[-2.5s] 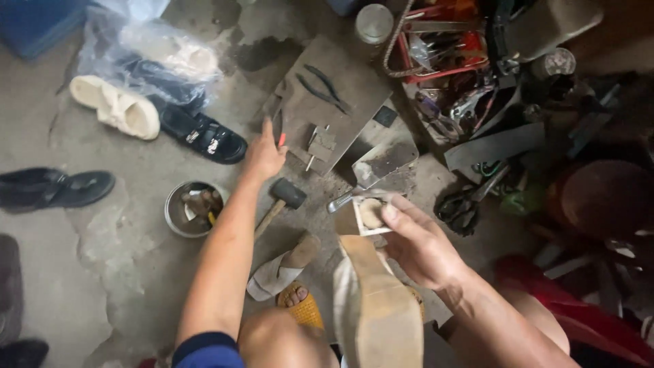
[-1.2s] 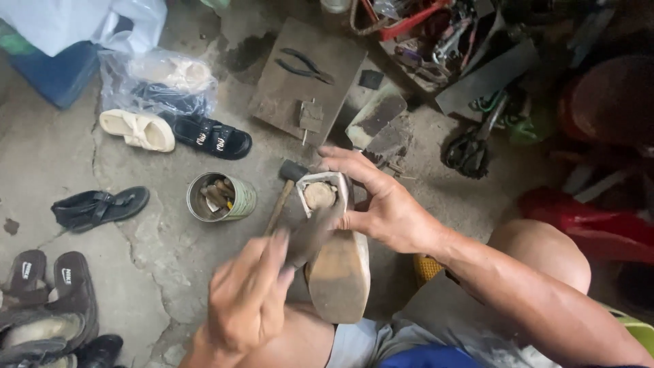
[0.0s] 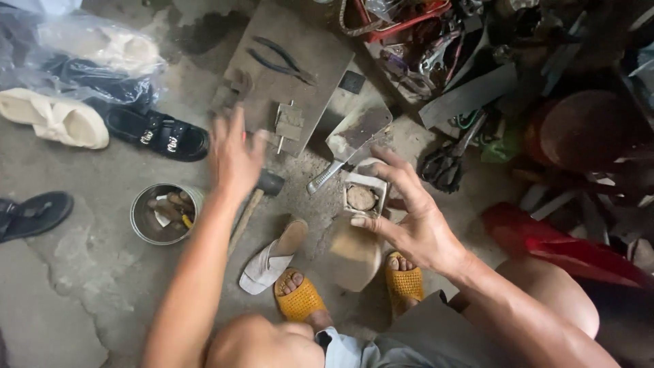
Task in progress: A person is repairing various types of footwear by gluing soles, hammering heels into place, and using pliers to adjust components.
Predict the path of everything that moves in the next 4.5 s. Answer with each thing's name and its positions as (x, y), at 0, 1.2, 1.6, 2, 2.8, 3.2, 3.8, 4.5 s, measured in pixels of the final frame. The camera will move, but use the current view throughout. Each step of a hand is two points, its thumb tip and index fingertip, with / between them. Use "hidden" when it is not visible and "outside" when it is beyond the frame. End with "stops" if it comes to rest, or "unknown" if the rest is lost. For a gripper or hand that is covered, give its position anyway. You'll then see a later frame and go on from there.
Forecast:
white block-heel mule sandal: (360, 230) (166, 291) (174, 343) (207, 322) (270, 307) (271, 315) (206, 283) (212, 293)
dark rubber heel tip: (288, 130) (233, 160) (279, 239) (287, 258) (273, 216) (267, 219) (258, 214) (257, 212)
left hand: (262, 130)/(237, 101) (98, 264)/(184, 254) outside/(28, 367) (223, 356)/(62, 343) (315, 297)/(293, 329) (318, 315)/(282, 334) (212, 290)/(134, 243) (216, 285)/(158, 244)
right hand: (363, 222)/(366, 168) (245, 198)/(226, 131) (311, 268)/(235, 199) (311, 306)/(270, 205) (319, 215)/(302, 213) (313, 217)/(297, 212) (296, 231)/(265, 208) (268, 241)/(256, 201)

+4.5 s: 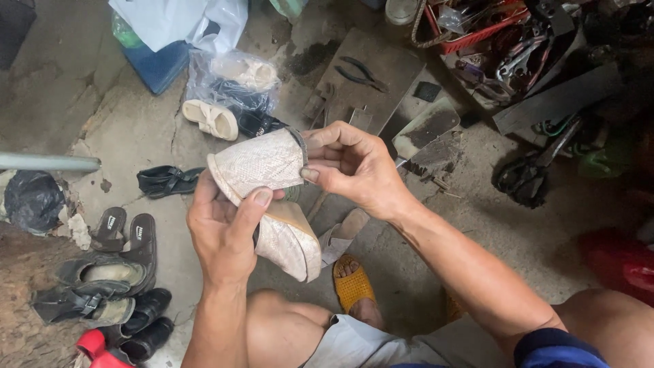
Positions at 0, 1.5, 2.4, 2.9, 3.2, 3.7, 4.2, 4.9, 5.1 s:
white block-heel mule sandal: (268, 199) (274, 197) (277, 209) (284, 196) (279, 178) (296, 172) (302, 174) (288, 168) (299, 165)
dark rubber heel tip: (299, 148) (310, 154) (297, 153) (305, 146) (307, 142) (334, 152) (333, 145) (311, 126) (315, 123)
left hand: (270, 190)/(245, 164) (277, 215)/(232, 174) (260, 185)/(217, 146) (277, 194)/(221, 147) (284, 199)/(216, 160) (298, 197)/(264, 167) (302, 194)/(260, 164) (305, 177)/(244, 148) (319, 183)/(264, 155)
right hand: (306, 173)/(303, 147) (322, 189)/(314, 148) (309, 161)/(301, 152) (315, 168)/(318, 154) (337, 157)/(316, 147) (332, 147)/(340, 150) (336, 144)/(332, 145) (302, 203)/(302, 130) (289, 204)/(311, 127)

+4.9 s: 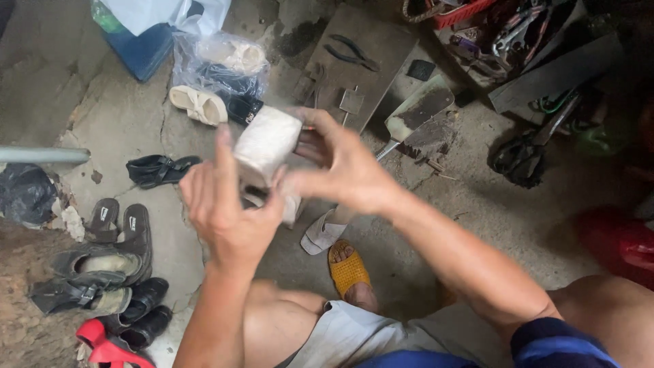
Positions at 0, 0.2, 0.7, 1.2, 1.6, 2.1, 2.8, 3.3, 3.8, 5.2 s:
white block-heel mule sandal: (269, 155) (280, 153) (338, 199) (305, 180) (292, 187) (305, 187) (267, 181) (263, 176) (267, 175) (276, 144)
dark rubber heel tip: (291, 110) (295, 107) (295, 149) (288, 128) (276, 139) (296, 141) (313, 146) (305, 142) (310, 137) (300, 100)
left hand: (289, 164)/(220, 136) (301, 170)/(239, 142) (282, 191)/(269, 142) (316, 232)/(258, 134) (301, 225)/(251, 145) (306, 227)/(279, 140) (279, 173)/(259, 128) (272, 183)/(246, 140) (281, 192)/(241, 148) (305, 174)/(279, 131)
right hand: (283, 192)/(284, 115) (270, 194)/(293, 111) (386, 165)/(310, 122) (320, 228)/(298, 121) (318, 238)/(284, 129) (319, 230)/(292, 138) (325, 152)/(310, 132) (320, 163)/(300, 126) (320, 173)/(307, 127) (294, 172)/(312, 95)

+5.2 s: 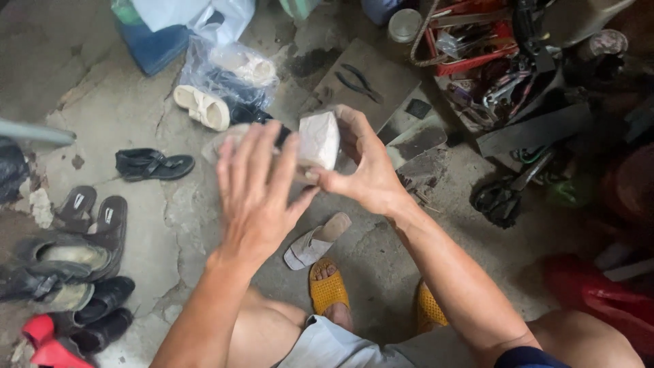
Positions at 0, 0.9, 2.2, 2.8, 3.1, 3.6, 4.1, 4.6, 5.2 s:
white block-heel mule sandal: (291, 148) (259, 102) (247, 137) (298, 197) (281, 259) (256, 275) (254, 273) stops
white block-heel mule sandal: (317, 241) (317, 241) (317, 241) (317, 241) (317, 241) (317, 241) (317, 241) (312, 226) (265, 147)
dark rubber heel tip: (320, 111) (311, 158) (330, 139) hidden hidden hidden hidden hidden hidden
dark rubber heel tip: (353, 123) (353, 123) (353, 123) (353, 123) (353, 123) (353, 123) (353, 123) (361, 122) (333, 133)
left hand: (311, 182)/(299, 136) (295, 177)/(294, 148) (276, 160)/(304, 178) (309, 228)/(296, 168) (294, 252)/(289, 216) (253, 244)/(241, 230) (247, 248)/(232, 225) (349, 251)/(344, 217) (308, 165)/(276, 129)
right hand: (306, 176)/(329, 110) (384, 118)/(325, 122) (290, 175)/(324, 119) (288, 206)/(301, 171) (280, 241)/(290, 203) (285, 191)/(297, 187) (342, 179)/(339, 173) (362, 136)/(371, 119) (336, 136)/(339, 135)

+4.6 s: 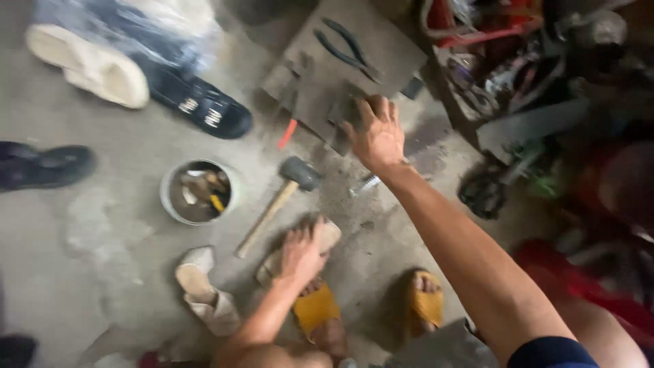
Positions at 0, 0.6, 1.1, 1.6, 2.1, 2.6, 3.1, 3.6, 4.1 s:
white block-heel mule sandal: (298, 252) (307, 253) (331, 327) (372, 343) (363, 344) (362, 344) (364, 342) (368, 312) (370, 296)
dark rubber heel tip: (347, 108) (333, 142) (339, 199) (379, 223) (365, 222) (350, 212) (358, 209) (360, 190) (360, 183)
left hand: (327, 255)/(319, 217) (335, 226)/(267, 158) (339, 297)/(258, 220) (349, 337)/(278, 266) (345, 339)/(264, 270) (341, 306)/(282, 255) (346, 318)/(279, 269) (351, 300)/(279, 258) (349, 287)/(280, 241)
right hand: (348, 126)/(358, 104) (342, 151)/(343, 147) (367, 237)/(359, 198) (418, 285)/(416, 238) (396, 283)/(397, 234) (393, 237)/(365, 213) (408, 263)/(378, 217) (398, 255)/(386, 207) (408, 229)/(389, 197)

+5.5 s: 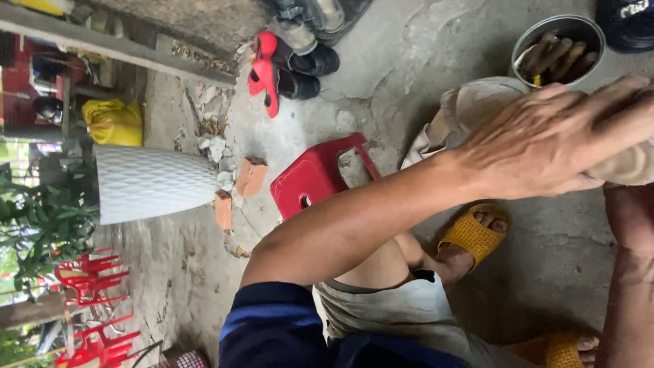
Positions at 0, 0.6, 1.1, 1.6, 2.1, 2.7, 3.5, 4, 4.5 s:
white block-heel mule sandal: (531, 128) outside outside outside outside outside outside outside outside
left hand: (604, 184)/outside outside outside outside outside outside outside outside outside
right hand: (607, 119)/(595, 106) outside outside outside outside outside outside outside outside

